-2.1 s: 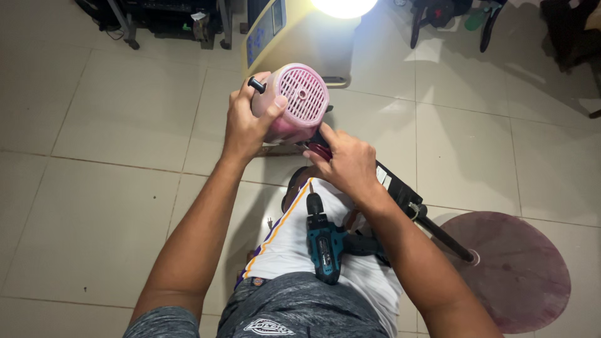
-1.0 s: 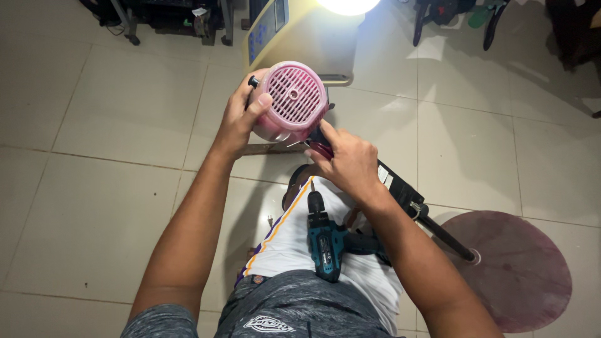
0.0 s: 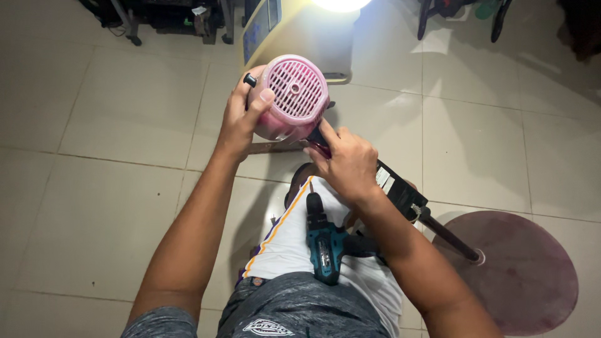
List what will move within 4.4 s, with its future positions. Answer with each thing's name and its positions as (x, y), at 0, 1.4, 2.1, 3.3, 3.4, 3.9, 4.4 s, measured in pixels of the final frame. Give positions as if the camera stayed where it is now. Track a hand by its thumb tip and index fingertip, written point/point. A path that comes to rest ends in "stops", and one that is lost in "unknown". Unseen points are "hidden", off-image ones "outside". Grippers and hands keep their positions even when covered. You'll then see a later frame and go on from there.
pedestal fan with pink motor housing: (294, 101) (283, 112) (284, 113) (280, 115) stops
left hand: (269, 94)/(272, 71) (248, 121)/(263, 67) (246, 126)/(264, 68) (245, 128)/(266, 71) (245, 129)/(266, 72) (251, 131)/(264, 75) (243, 135)/(262, 74)
right hand: (306, 152)/(318, 116) (315, 145)/(311, 111) (325, 144)/(294, 101) (325, 145)/(297, 99) (326, 144)/(296, 102) (323, 145)/(295, 101) (326, 140)/(296, 99)

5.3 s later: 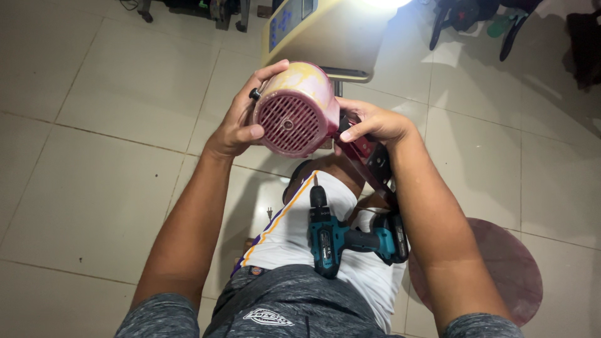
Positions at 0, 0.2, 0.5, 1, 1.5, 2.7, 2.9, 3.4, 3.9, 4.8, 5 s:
pedestal fan with pink motor housing: (296, 112) (293, 112) (296, 113) (301, 112) (298, 111) (299, 105) (297, 107) (296, 108) (287, 116) (271, 123) (270, 126)
left hand: (261, 132)/(283, 66) (257, 132)/(275, 65) (262, 139)/(282, 70) (266, 142)/(288, 71) (264, 136)/(285, 64) (282, 100)/(275, 75) (283, 103)/(272, 78) (286, 102)/(266, 80) (278, 110)/(252, 92) (258, 115)/(234, 102) (256, 116)/(241, 104)
right hand: (345, 140)/(315, 110) (348, 139)/(321, 105) (353, 136)/(323, 103) (356, 134)/(325, 102) (355, 134)/(325, 105) (330, 144)/(304, 111) (326, 147)/(302, 109) (327, 145)/(304, 112) (316, 150)/(294, 128) (303, 161)/(275, 132) (301, 164)/(274, 132)

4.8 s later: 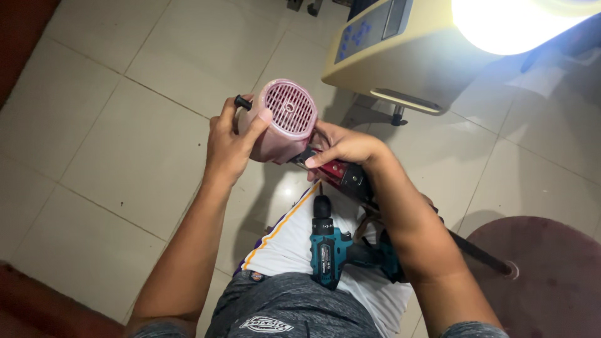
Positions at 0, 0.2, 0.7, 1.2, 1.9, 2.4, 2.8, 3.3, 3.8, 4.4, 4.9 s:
pedestal fan with pink motor housing: (283, 123) (281, 126) (303, 124) (308, 125) (315, 126) stops
left hand: (268, 115)/(248, 98) (264, 118)/(254, 101) (291, 121)/(269, 95) (299, 117)/(279, 93) (309, 116)/(288, 92) (313, 120)/(289, 92) (310, 119)/(290, 87) (310, 117)/(291, 81) (303, 115)/(293, 81) (293, 118)/(297, 81) (286, 91)/(290, 83)
right hand: (311, 166)/(289, 131) (309, 168)/(287, 130) (328, 169)/(307, 125) (330, 172)/(313, 126) (330, 176)/(317, 135) (332, 175)/(318, 127) (329, 175)/(318, 130) (328, 177)/(318, 127) (327, 175)/(316, 126) (331, 174)/(322, 118) (327, 174)/(320, 120)

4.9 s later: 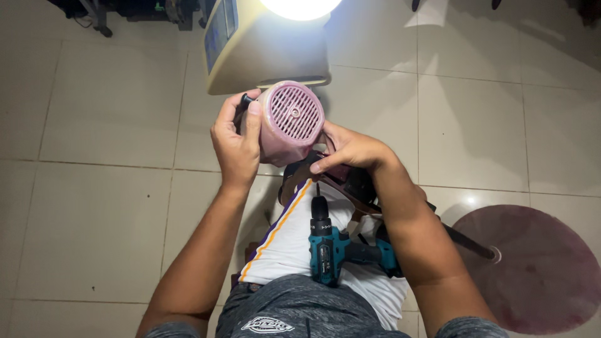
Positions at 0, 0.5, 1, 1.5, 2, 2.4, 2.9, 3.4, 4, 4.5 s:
left hand: (255, 103)/(256, 94) (274, 116)/(253, 82) (298, 152)/(252, 77) (298, 165)/(252, 83) (293, 166)/(273, 90) (294, 159)/(265, 86) (299, 155)/(265, 84) (300, 154)/(267, 84) (292, 162)/(260, 96) (290, 158)/(267, 87)
right hand: (315, 171)/(293, 123) (314, 171)/(294, 120) (311, 177)/(287, 121) (312, 174)/(292, 145) (313, 175)/(301, 157) (311, 176)/(292, 149) (310, 177)/(290, 146) (309, 183)/(287, 144) (322, 165)/(294, 124) (327, 146)/(298, 138)

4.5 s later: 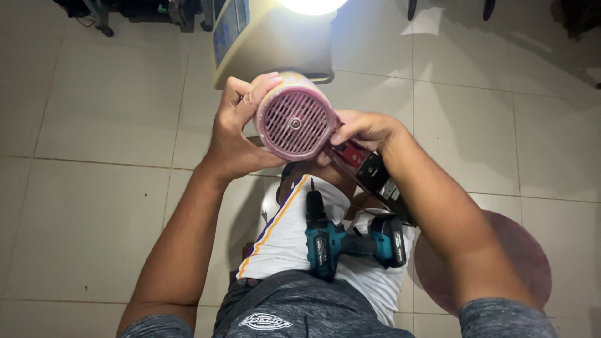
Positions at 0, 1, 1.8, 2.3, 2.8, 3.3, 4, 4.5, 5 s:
left hand: (297, 152)/(279, 78) (300, 157)/(282, 83) (304, 156)/(278, 81) (303, 146)/(277, 75) (300, 152)/(279, 79) (300, 153)/(277, 78) (300, 164)/(287, 85) (295, 164)/(278, 88) (300, 159)/(272, 88)
right hand: (334, 143)/(304, 134) (334, 148)/(309, 150) (333, 152)/(306, 150) (335, 151)/(299, 143) (334, 158)/(291, 129) (337, 156)/(293, 126) (335, 159)/(307, 147) (336, 157)/(295, 132) (335, 159)/(293, 126)

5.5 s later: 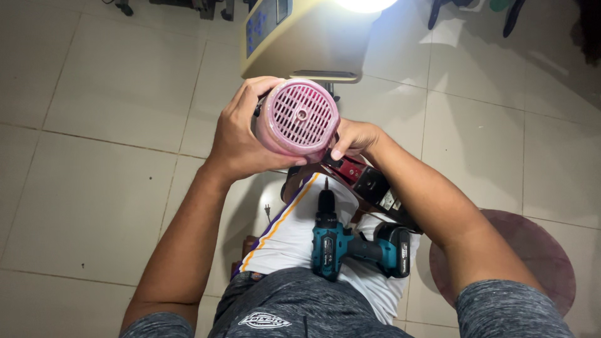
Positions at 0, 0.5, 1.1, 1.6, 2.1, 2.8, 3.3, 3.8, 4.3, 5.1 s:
pedestal fan with pink motor housing: (299, 121) (302, 123) (306, 121) (306, 122) (310, 124) (311, 120) (306, 119) stops
left hand: (305, 159)/(281, 83) (307, 161)/(286, 85) (310, 159)/(291, 84) (306, 162)/(289, 87) (310, 167)/(293, 87) (313, 161)/(292, 81) stops

